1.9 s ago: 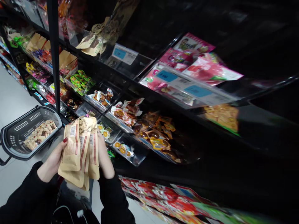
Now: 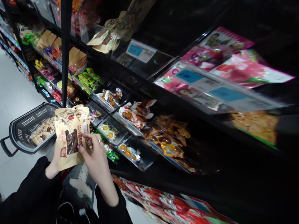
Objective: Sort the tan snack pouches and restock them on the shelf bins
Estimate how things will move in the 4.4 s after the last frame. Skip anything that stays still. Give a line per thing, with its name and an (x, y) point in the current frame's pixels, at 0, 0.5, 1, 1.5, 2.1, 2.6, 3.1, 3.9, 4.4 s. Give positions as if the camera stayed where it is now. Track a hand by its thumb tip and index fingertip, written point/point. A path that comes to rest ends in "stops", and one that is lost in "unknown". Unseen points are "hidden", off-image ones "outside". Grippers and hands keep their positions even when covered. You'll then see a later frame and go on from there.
stack of tan snack pouches: (71, 137) (74, 139) (82, 151) (79, 144) (83, 151) (94, 160) (91, 154) (85, 155) (84, 152)
tan snack pouch: (71, 138) (75, 141) (84, 156) (137, 177) (110, 152) hidden hidden hidden hidden
tan snack pouch: hidden hidden hidden hidden hidden hidden (94, 156) (86, 159) (94, 160)
right hand: (82, 144)/(82, 136) (82, 152)/(83, 143) (89, 166)/(92, 165) (118, 165)/(114, 173) (121, 166)/(115, 164) (123, 168)/(115, 165) (98, 164)/(100, 169) (95, 170)/(93, 170) (103, 162)/(101, 165)

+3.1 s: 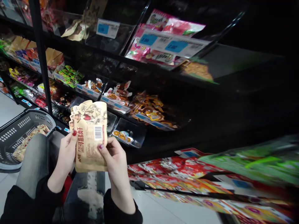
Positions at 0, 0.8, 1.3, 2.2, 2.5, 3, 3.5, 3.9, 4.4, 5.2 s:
stack of tan snack pouches: (88, 134) (82, 137) (80, 136) (84, 137) (85, 137) (87, 140) (81, 133) (81, 134) (80, 139) (80, 133)
tan snack pouch: (92, 136) (84, 139) (93, 140) (110, 132) (107, 132) hidden hidden hidden hidden hidden
tan snack pouch: hidden hidden hidden hidden hidden hidden (96, 145) (112, 131) (80, 136) (139, 141)
left hand: (77, 131)/(84, 129) (77, 130)/(79, 136) (64, 126)/(79, 129) (79, 137)/(77, 123) (83, 140)/(79, 126) (83, 141)/(82, 131) (79, 131)/(86, 130) (85, 133)/(83, 126) (77, 129)/(81, 128) (78, 131)/(78, 125)
right hand: (98, 141)/(101, 147) (96, 147)/(95, 148) (103, 138)/(101, 143) (123, 136)/(118, 139) (113, 138)/(109, 141) (111, 137)/(105, 138) (99, 143)/(98, 143) (104, 145)/(101, 149) (89, 145)/(96, 135) (118, 139)/(116, 150)

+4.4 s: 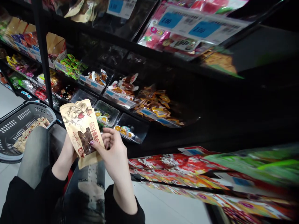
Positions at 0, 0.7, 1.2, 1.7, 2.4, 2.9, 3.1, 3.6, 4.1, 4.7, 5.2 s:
stack of tan snack pouches: (83, 134) (83, 128) (83, 127) (89, 135) (79, 127) (78, 125) (79, 129) (79, 128) (79, 126) (87, 133) (89, 133)
tan snack pouch: (83, 131) (148, 138) (133, 127) hidden hidden hidden hidden hidden hidden hidden hidden
tan snack pouch: hidden hidden hidden hidden (103, 134) (88, 127) (83, 130) (82, 133) (144, 138) (115, 129) (107, 127)
left hand: (80, 123)/(84, 123) (82, 125)/(81, 119) (82, 130)/(81, 122) (86, 135)/(87, 126) (80, 123)/(84, 122) (82, 127)/(82, 124) (80, 126)/(83, 125) (80, 124)/(80, 122) (76, 121)/(76, 119) (80, 129)/(81, 127) (88, 130)/(88, 124)
right hand: (93, 140)/(100, 130) (124, 135)/(121, 146) (146, 137)/(142, 140) (109, 134)/(106, 138) (117, 138)/(120, 146) (83, 142)/(76, 139) (93, 137)/(99, 124) (102, 134)/(100, 136) (118, 134)/(114, 141) (124, 131)/(120, 132) (110, 132)/(109, 129)

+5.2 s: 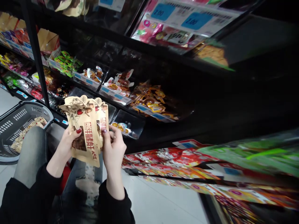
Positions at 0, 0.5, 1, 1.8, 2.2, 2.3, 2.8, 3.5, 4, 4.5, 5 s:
stack of tan snack pouches: (83, 131) (84, 130) (80, 125) (87, 131) (86, 129) (87, 129) (89, 133) (86, 131) (92, 134) (91, 134) (86, 132)
tan snack pouch: hidden (87, 134) (132, 141) (115, 134) (108, 132) (106, 131) (116, 131) (131, 132) (116, 134) (105, 136) hidden
left hand: (82, 129)/(83, 122) (88, 129)/(86, 125) (79, 123)/(80, 121) (72, 129)/(77, 131) (71, 125)/(76, 124) (71, 123)/(76, 122) (82, 130)/(87, 130) (81, 133)/(78, 116) (87, 132)/(86, 119) (82, 134)/(80, 131) (81, 130)/(80, 124)
right hand: (105, 129)/(104, 127) (97, 135)/(97, 133) (113, 129)/(113, 137) unknown

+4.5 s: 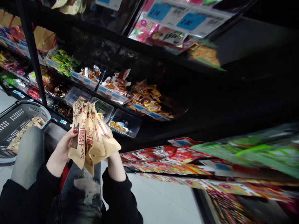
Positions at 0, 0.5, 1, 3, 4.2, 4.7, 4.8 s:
stack of tan snack pouches: (89, 133) (84, 131) (83, 129) (89, 134) (88, 135) (95, 135) (96, 135)
left hand: (80, 134)/(78, 130) (79, 130)/(78, 123) (84, 129)/(79, 119) (78, 135)/(80, 125) (75, 132)/(80, 119) (84, 127)/(85, 115) (83, 127)/(85, 116)
right hand: (92, 122)/(93, 126) (102, 130)/(100, 125) (90, 137)/(93, 135) unknown

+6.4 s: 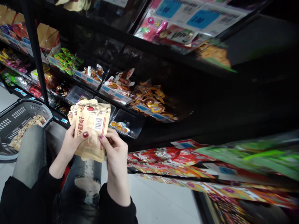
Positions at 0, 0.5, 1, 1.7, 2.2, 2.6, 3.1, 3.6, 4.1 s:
stack of tan snack pouches: (88, 128) (81, 123) (84, 126) (83, 128) (80, 129) (78, 126) (74, 125) (82, 130) (82, 127)
tan snack pouch: (93, 131) (112, 131) (128, 135) (120, 123) (98, 121) (119, 122) (91, 130) (108, 125) hidden
left hand: (85, 129)/(86, 121) (80, 126)/(74, 111) (75, 128)/(76, 120) (77, 137)/(81, 123) (68, 131)/(76, 125) (71, 131)/(76, 123) (84, 131)/(82, 122) (75, 137)/(83, 122) (85, 132)/(84, 119)
right hand: (100, 134)/(99, 139) (120, 134)/(124, 132) (129, 131)/(128, 129) (127, 137)/(125, 133) (95, 135)/(105, 119) (112, 130)/(119, 127) (88, 138)/(97, 129) (105, 132)/(109, 126) (95, 138)/(98, 136)

